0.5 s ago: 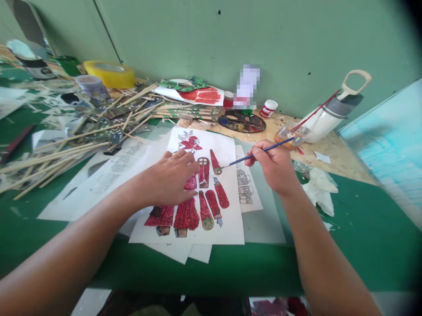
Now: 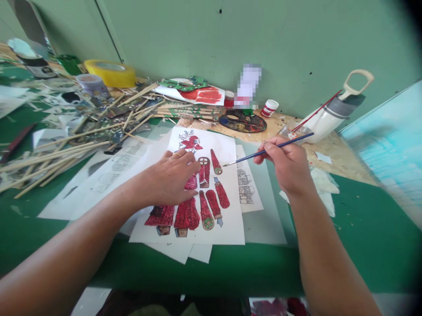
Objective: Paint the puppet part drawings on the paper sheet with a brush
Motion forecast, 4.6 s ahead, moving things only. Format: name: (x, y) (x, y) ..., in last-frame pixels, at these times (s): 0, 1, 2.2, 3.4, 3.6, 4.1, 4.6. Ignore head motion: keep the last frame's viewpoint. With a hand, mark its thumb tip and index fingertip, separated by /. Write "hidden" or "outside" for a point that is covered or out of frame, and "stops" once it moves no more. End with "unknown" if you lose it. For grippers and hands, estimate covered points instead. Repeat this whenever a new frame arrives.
blue-handled paintbrush: (268, 150) (258, 155) stops
right hand: (264, 145)/(260, 153) (253, 150)/(250, 158) stops

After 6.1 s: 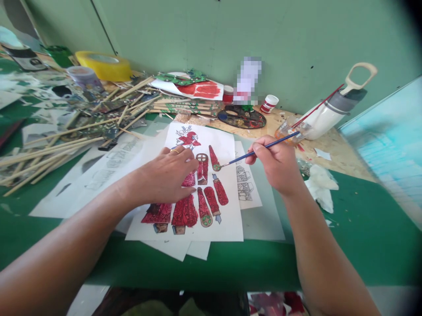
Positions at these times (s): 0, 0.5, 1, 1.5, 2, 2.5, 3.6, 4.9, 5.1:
blue-handled paintbrush: (259, 150) (258, 150) (260, 150) (258, 151) (262, 149) (264, 148) (269, 140) (246, 147) (245, 141)
left hand: (193, 185)/(193, 173) (194, 185)/(193, 174) (193, 185)/(192, 174) (193, 185)/(192, 174) (192, 186)/(191, 174) (192, 185)/(191, 174) (176, 147)/(177, 151) (179, 153)/(182, 161) (177, 155)/(182, 163)
right hand: (253, 146)/(249, 155) (251, 147)/(249, 155) (253, 146)/(250, 155) (252, 147)/(248, 155) (256, 143)/(252, 153) (258, 143)/(254, 152) (278, 133)/(274, 137) (257, 142)/(255, 145) (257, 133)/(254, 137)

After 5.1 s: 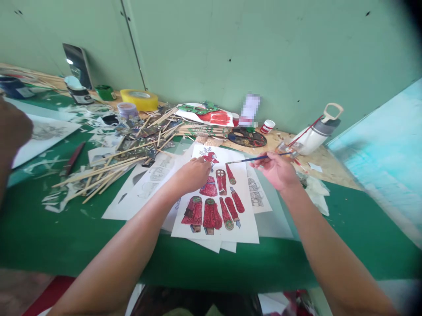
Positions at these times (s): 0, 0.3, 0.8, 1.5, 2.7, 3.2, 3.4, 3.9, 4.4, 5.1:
blue-handled paintbrush: (258, 158) (253, 149) (267, 154) (269, 154) (259, 155) (250, 159) (252, 158) (249, 160) stops
left hand: (206, 170)/(207, 176) (206, 172)/(210, 176) (224, 193)/(213, 177) (218, 200)/(212, 180) stops
right hand: (266, 152)/(264, 155) (256, 143)/(253, 149) (263, 148)/(261, 155) (264, 146)/(263, 155) (257, 149)/(254, 154) (247, 153)/(246, 159) (249, 153)/(248, 160) (246, 156)/(244, 163) stops

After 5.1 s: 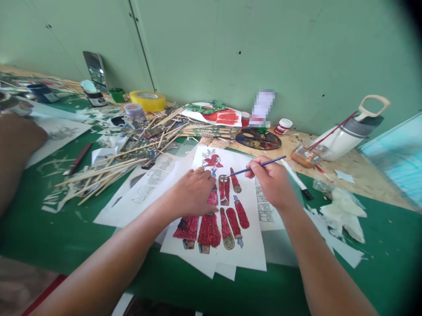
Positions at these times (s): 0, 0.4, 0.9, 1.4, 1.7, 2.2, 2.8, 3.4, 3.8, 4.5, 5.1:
blue-handled paintbrush: (255, 168) (256, 167) (282, 153) (304, 135) (284, 130) (277, 131) (293, 133) (281, 157) (265, 175) (259, 174) (258, 175)
left hand: (218, 208)/(212, 187) (218, 208)/(212, 186) (215, 207)/(213, 187) (211, 204)/(212, 186) (209, 204)/(213, 184) (210, 203)/(213, 186) (209, 204)/(213, 183) (215, 208)/(212, 186) (217, 208)/(212, 189) stops
right hand: (251, 163)/(248, 170) (253, 162)/(249, 169) (289, 146)/(284, 153) (304, 127)/(299, 130) (282, 124)/(280, 127) (274, 125)/(274, 127) (288, 127)/(285, 130) (291, 145)/(290, 154) (266, 166)/(263, 174) (258, 168)/(253, 173) (256, 169)/(252, 175)

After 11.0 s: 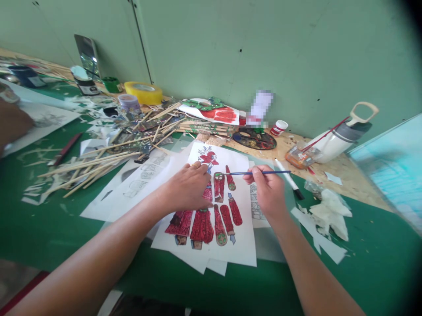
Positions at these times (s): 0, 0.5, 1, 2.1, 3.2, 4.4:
left hand: (212, 204)/(206, 186) (214, 204)/(206, 185) (212, 204)/(206, 186) (216, 201)/(205, 186) (219, 199)/(206, 185) (216, 197)/(206, 184)

